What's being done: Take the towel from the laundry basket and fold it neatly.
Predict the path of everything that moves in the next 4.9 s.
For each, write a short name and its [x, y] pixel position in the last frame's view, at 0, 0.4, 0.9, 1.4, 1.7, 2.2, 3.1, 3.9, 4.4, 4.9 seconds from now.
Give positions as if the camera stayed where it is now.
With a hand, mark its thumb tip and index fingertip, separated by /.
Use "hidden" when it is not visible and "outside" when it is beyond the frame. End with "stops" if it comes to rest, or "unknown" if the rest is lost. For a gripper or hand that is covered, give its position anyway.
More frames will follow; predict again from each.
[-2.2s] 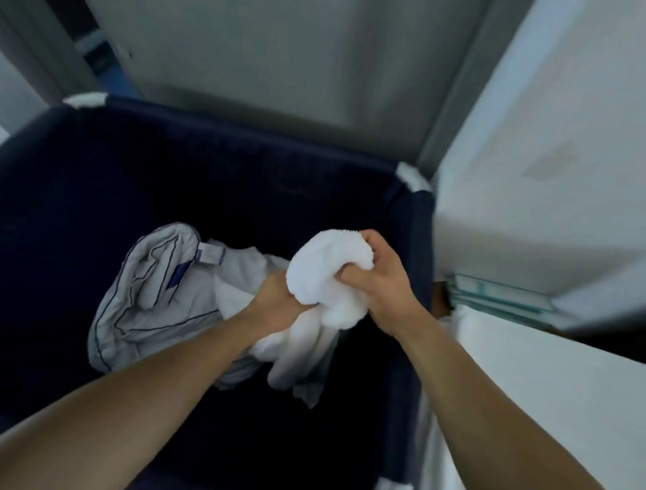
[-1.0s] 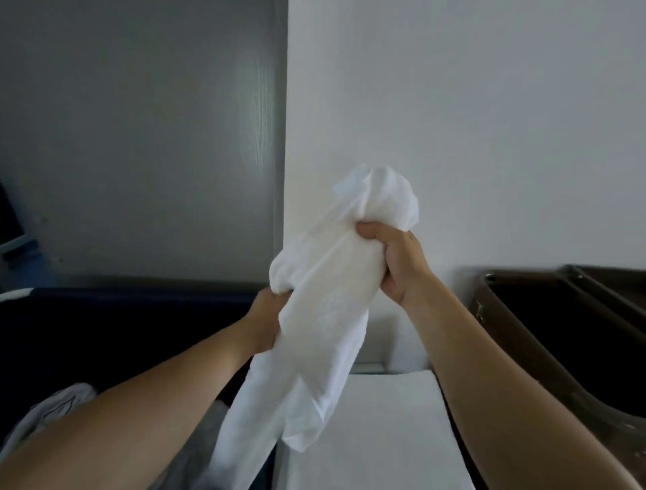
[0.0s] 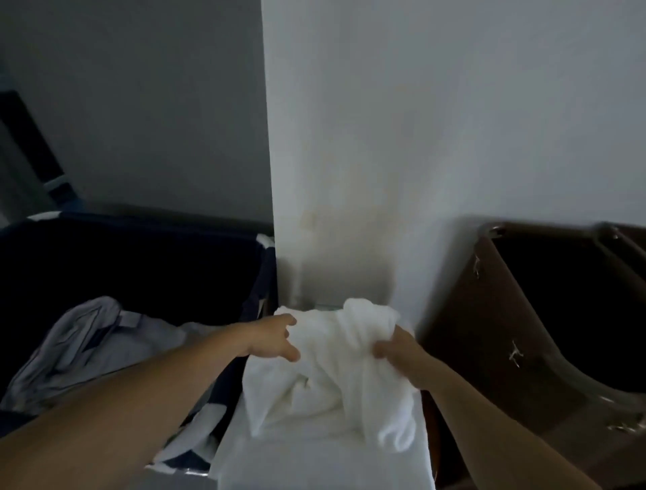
white towel: [333, 374] [338, 368] [334, 369] [320, 367] [326, 365] [353, 348] [338, 376] [346, 390] [379, 365] [340, 385]
left hand: [301, 360]/[293, 322] [337, 354]/[334, 327] [353, 349]/[367, 293] [328, 224]/[328, 247] [351, 225]/[329, 245] [329, 223]/[326, 241] [304, 277]/[295, 279] [326, 318]/[310, 324] [313, 330]/[307, 339] [325, 310]/[317, 315]
right hand: [372, 354]/[375, 326] [359, 394]/[379, 343] [407, 291]/[408, 273] [341, 294]/[366, 247] [385, 251]/[390, 273] [470, 168]/[460, 199] [401, 261]/[408, 294] [392, 307]/[389, 335] [488, 254]/[485, 297] [350, 276]/[361, 314]

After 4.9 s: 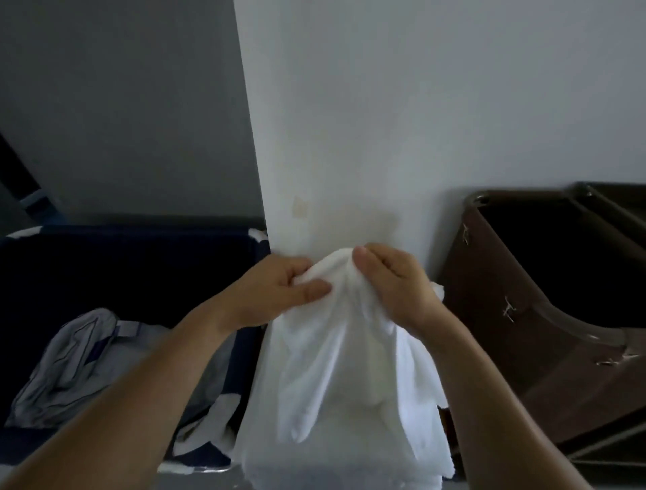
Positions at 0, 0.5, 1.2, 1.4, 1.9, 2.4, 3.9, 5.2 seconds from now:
white towel: [353, 349] [299, 329] [329, 328] [336, 343] [379, 337] [335, 357] [338, 270] [311, 316]
left hand: [331, 281]/[323, 289] [282, 261]/[280, 272] [264, 270]/[275, 274] [280, 273]/[284, 278] [306, 281]/[331, 294] [275, 254]/[294, 257] [159, 101]/[159, 99] [210, 96]/[206, 97]
right hand: [352, 247]/[366, 281] [309, 228]/[307, 236] [375, 230]/[371, 252] [365, 242]/[364, 260] [311, 309]/[307, 293] [306, 303]/[289, 270] [398, 143]/[422, 133] [318, 320]/[319, 292]

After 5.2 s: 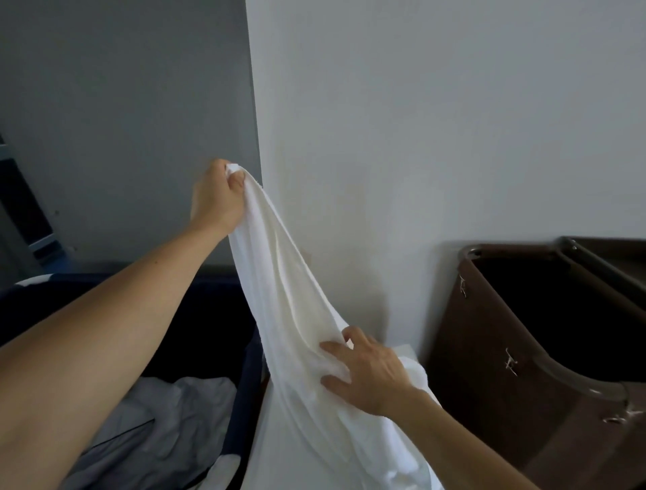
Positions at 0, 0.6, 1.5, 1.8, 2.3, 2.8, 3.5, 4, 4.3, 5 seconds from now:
white towel: [318, 369] [336, 384] [342, 368] [345, 364] [345, 383] [338, 397] [329, 387] [334, 378] [341, 381] [342, 371]
left hand: [234, 169]/[229, 168] [224, 183]/[219, 182] [237, 204]/[232, 213] [243, 212]/[245, 218] [329, 269]/[347, 272] [326, 301]/[324, 305] [263, 261]/[255, 273] [278, 262]/[269, 276] [293, 262]/[289, 267] [282, 254]/[276, 260]
right hand: [324, 373]/[324, 344] [365, 377]/[377, 373] [429, 331]/[423, 309] [452, 321]/[446, 327] [355, 286]/[354, 287] [352, 329]/[354, 311] [387, 361]/[392, 358] [423, 330]/[430, 320] [438, 337]/[440, 331] [445, 303]/[448, 303]

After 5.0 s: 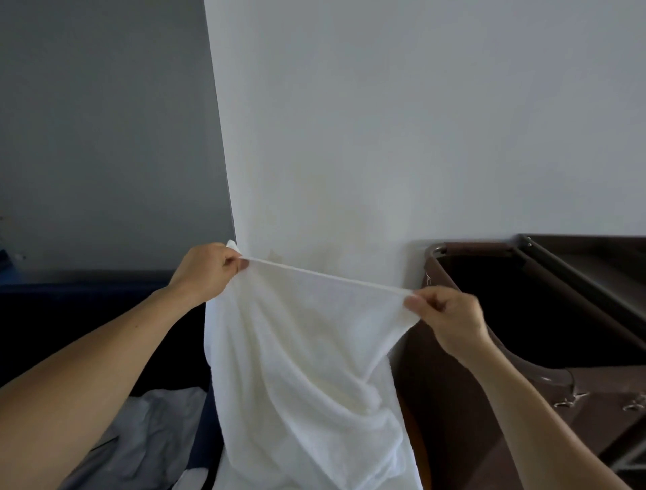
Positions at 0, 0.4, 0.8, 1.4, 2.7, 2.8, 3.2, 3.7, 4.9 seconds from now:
white towel: [308, 374] [313, 372] [319, 420] [321, 432] [280, 365] [283, 358] [294, 279] [286, 250] [349, 186]
left hand: [246, 258]/[241, 264] [215, 269]/[216, 285] [318, 305]/[318, 318] [331, 333]/[322, 330] [178, 251]/[177, 254] [175, 236]/[173, 243] [142, 92]/[152, 97] [129, 36]/[145, 46] outside
right hand: [407, 301]/[409, 302] [437, 304]/[443, 302] [328, 304]/[330, 302] [333, 327]/[330, 285] [362, 307]/[371, 312] [357, 287]/[372, 292] [395, 103]/[411, 115] [473, 10]/[468, 38] outside

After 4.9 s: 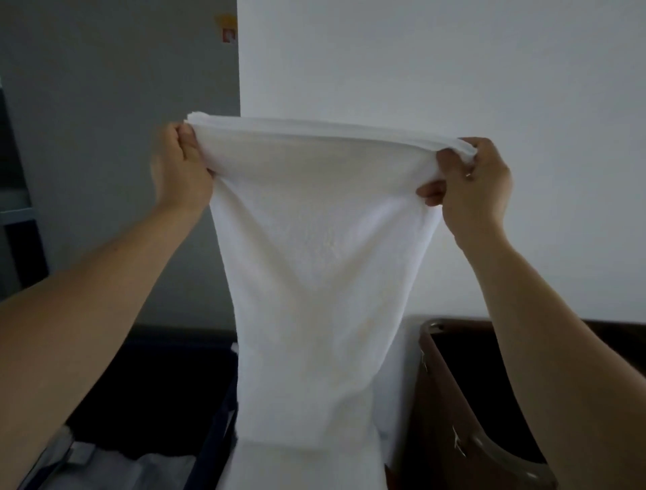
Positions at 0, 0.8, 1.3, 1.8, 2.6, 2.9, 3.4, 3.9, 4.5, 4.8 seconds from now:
white towel: [318, 273] [276, 457] outside outside outside outside outside outside outside outside
left hand: [179, 125]/[190, 135] [115, 309]/[133, 327] [110, 401]/[131, 413] [225, 431]/[227, 442] [248, 433]/[236, 431] outside outside outside outside outside
right hand: [448, 151]/[449, 150] [423, 348]/[438, 375] outside [365, 448]/[374, 462] [366, 428]/[386, 417] outside outside outside outside outside

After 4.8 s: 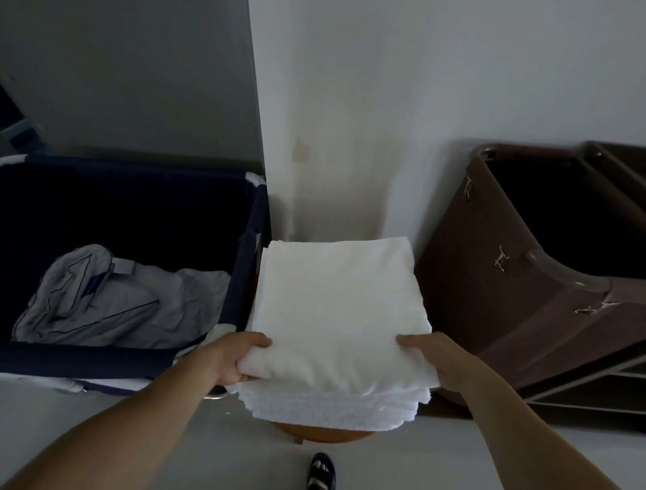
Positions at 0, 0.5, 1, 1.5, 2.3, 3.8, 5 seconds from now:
white towel: [340, 315] [345, 192] [338, 308] [337, 312] [345, 311] stops
white towel: [202, 297] [202, 297] [202, 297] [202, 297] [202, 297] [202, 297] [172, 252]
left hand: [273, 347]/[267, 349] [254, 166]/[257, 166] [249, 334]/[248, 340] [257, 338]/[243, 328] [299, 309]/[290, 282] [206, 291]/[206, 278] [175, 283]/[181, 247]
right hand: [396, 343]/[402, 349] [432, 174]/[437, 175] [408, 336]/[418, 348] [403, 334]/[431, 321] [335, 313]/[350, 283] [230, 307]/[235, 285] [169, 254]/[174, 257]

